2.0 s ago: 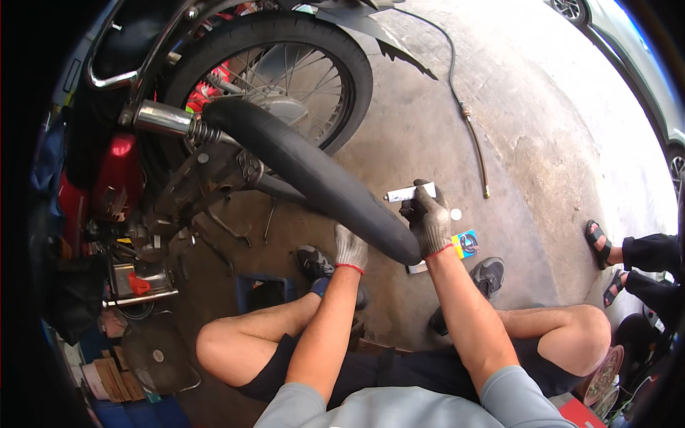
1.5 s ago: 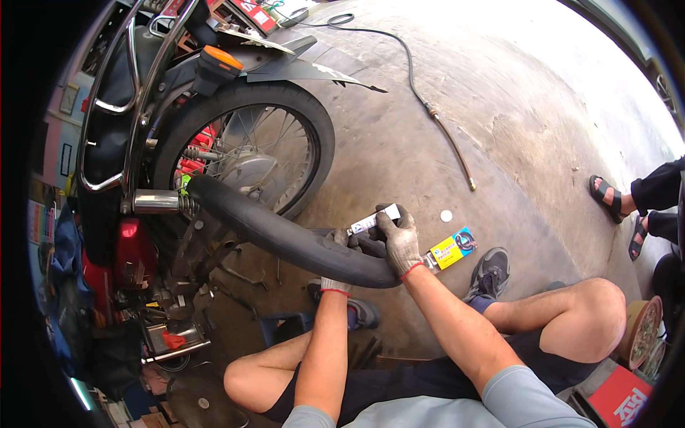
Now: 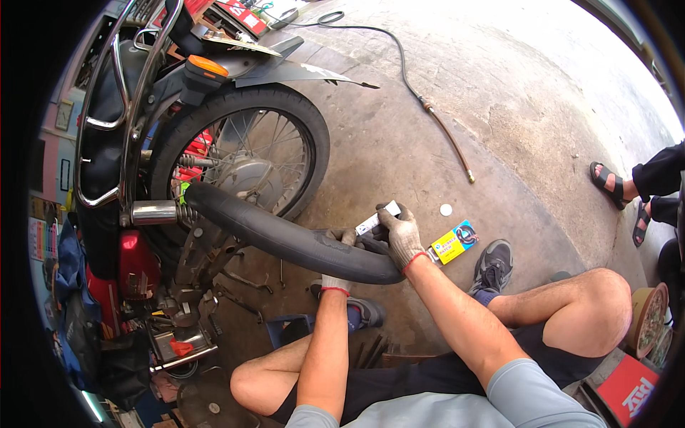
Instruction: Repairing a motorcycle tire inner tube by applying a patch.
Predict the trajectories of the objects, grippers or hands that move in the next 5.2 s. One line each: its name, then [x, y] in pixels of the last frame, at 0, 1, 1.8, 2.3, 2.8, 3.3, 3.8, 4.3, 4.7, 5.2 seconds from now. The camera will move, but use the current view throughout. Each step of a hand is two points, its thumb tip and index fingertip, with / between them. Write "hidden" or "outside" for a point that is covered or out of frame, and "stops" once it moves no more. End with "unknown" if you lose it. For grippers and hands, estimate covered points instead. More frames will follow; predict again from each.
black rubber inner tube: [300, 244] [322, 149] stops
white glue tube: [377, 218] [453, 198] hidden hidden hidden hidden hidden hidden hidden hidden
sheet of tire patches: hidden [429, 258] [422, 256] [423, 251] [418, 255] [419, 262] [421, 272] [411, 269] [412, 257] [414, 265]
small square tire patch: hidden hidden hidden hidden hidden hidden hidden hidden [367, 273] [404, 247]
left hand: [352, 231]/[348, 231] [428, 270]/[418, 257] [415, 270]/[409, 263] [416, 257]/[416, 249] [414, 255]/[412, 251] [411, 259]/[413, 257] [412, 255]/[413, 256] [403, 250]/[411, 254] [413, 254]/[419, 256] [407, 260]/[410, 256]
right hand: [381, 209]/[380, 205] [465, 185]/[461, 189] [433, 248]/[434, 243] [431, 241]/[432, 238] [424, 244]/[425, 239] [425, 251]/[427, 246] [416, 257]/[420, 255] [413, 256]/[415, 254] [419, 244]/[422, 243] [444, 229]/[444, 227]

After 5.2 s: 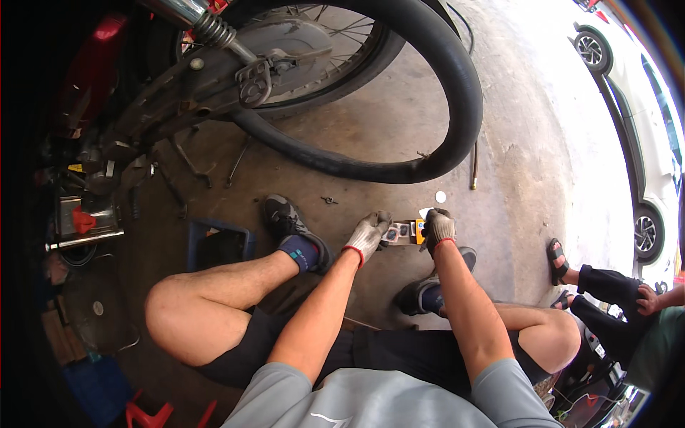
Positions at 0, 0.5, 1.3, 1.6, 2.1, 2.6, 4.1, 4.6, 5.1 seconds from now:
white glue tube: hidden hidden hidden hidden [420, 249] [405, 248] [410, 241] [402, 246] [394, 234]
yellow and blue patch box: [421, 231] [421, 231] [421, 231] [437, 221] [434, 223] [435, 218] [432, 215] [426, 228] [420, 223]
small square tire patch: [425, 213] [464, 174] stops
left hand: [387, 223]/[390, 220] [382, 236]/[387, 227] [388, 235]/[384, 222] [390, 240]/[389, 228] [393, 244]/[397, 231] [393, 239]/[394, 232] [391, 242]/[386, 227] [391, 238]/[379, 224] [385, 229]/[376, 220]
right hand: [429, 212]/[428, 210] [405, 220]/[401, 226] [406, 228]/[413, 231] [415, 233]/[418, 232] [420, 243]/[415, 242] [408, 252]/[399, 254] [443, 226]/[453, 213] [449, 217]/[451, 220] [446, 213]/[448, 207]

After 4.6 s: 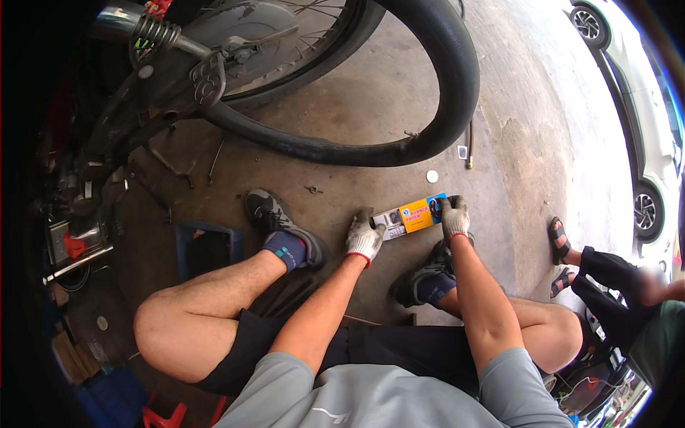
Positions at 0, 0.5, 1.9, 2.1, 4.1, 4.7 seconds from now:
white glue tube: [395, 231] [386, 220] hidden hidden hidden hidden
yellow and blue patch box: [420, 214] [413, 207] [176, 288] [211, 311] [201, 311] [201, 311]
sheet of tire patches: [390, 219] [380, 206] hidden hidden hidden hidden
dark square pad: [208, 250] [208, 250] [208, 250] [208, 250] [354, 119] [344, 121]
left hand: [383, 224]/[370, 209] [376, 216]/[366, 205] [171, 273]/[166, 263] [206, 304]/[206, 303] [314, 170]/[318, 156] [266, 204]/[263, 195]
right hand: [444, 199]/[447, 201] [441, 195]/[442, 188] [399, 198]/[397, 199] [415, 198]/[411, 201] [372, 114]/[374, 110] [375, 123]/[380, 96]

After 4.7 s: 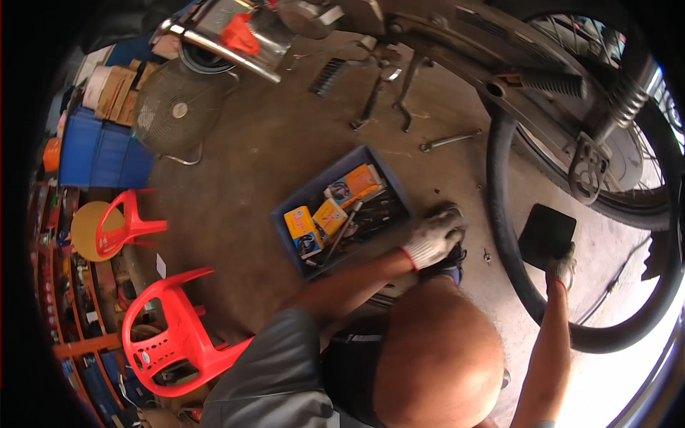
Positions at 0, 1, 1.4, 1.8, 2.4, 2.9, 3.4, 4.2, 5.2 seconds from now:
L-shaped socket wrench: [340, 233] [349, 218] [350, 193] [351, 152] [489, 324] [475, 348] stops
left hand: [459, 233]/[463, 223] [332, 235]/[328, 223] [331, 225]/[325, 212] [328, 171]/[325, 151] [483, 321]/[484, 316] [493, 271]/[491, 279] [518, 285]/[509, 285] [337, 206]/[344, 200] [316, 152]/[322, 137]
right hand: [554, 256]/[573, 243] [484, 292]/[498, 281] [476, 313]/[487, 307] [489, 304]/[492, 296] [519, 336]/[519, 329] [491, 308]/[496, 292] [510, 326]/[504, 326] [475, 328]/[476, 324] [496, 307]/[497, 299]

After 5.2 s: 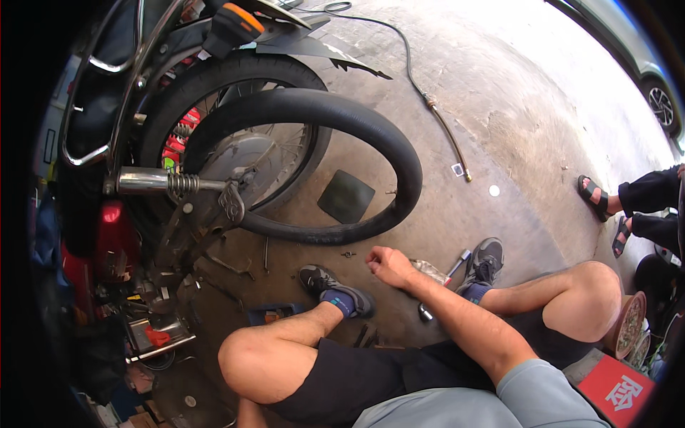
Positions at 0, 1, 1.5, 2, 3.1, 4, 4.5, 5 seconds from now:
black rubber inner tube: [359, 120] [326, 153] [273, 285] [241, 290] [242, 291] [249, 284] stops
long thin metal tool: hidden [493, 170] [466, 166] [422, 191] [336, 281] [343, 263] [355, 262] [351, 263]
left hand: [238, 340]/[233, 333] [316, 122]/[324, 122] [287, 287]/[287, 264] [251, 301]/[236, 279] [233, 291]/[244, 285] [241, 288]/[255, 275] stops
right hand: [371, 264]/[369, 260] [505, 155]/[494, 151] [475, 150]/[459, 150] [410, 186]/[400, 197] [327, 281]/[321, 291] [310, 279]/[318, 282] [321, 276]/[330, 279] [316, 280]/[326, 284]

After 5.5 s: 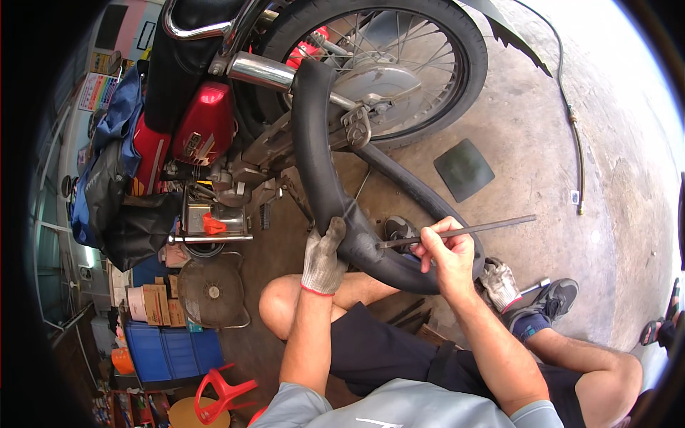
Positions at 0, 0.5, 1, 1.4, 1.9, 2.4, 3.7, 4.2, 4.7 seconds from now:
long thin metal tool: [457, 232] [459, 230] [457, 231] [457, 235] [454, 240] [450, 243] [444, 242] [445, 241] [455, 233]
right hand: [424, 228]/[428, 235] [432, 225]/[434, 233] [430, 228]/[433, 236] [430, 232]/[434, 241] [421, 234]/[425, 239] [416, 242]/[421, 248] [413, 241]/[416, 245] [417, 239]/[419, 245] [423, 229]/[424, 234]

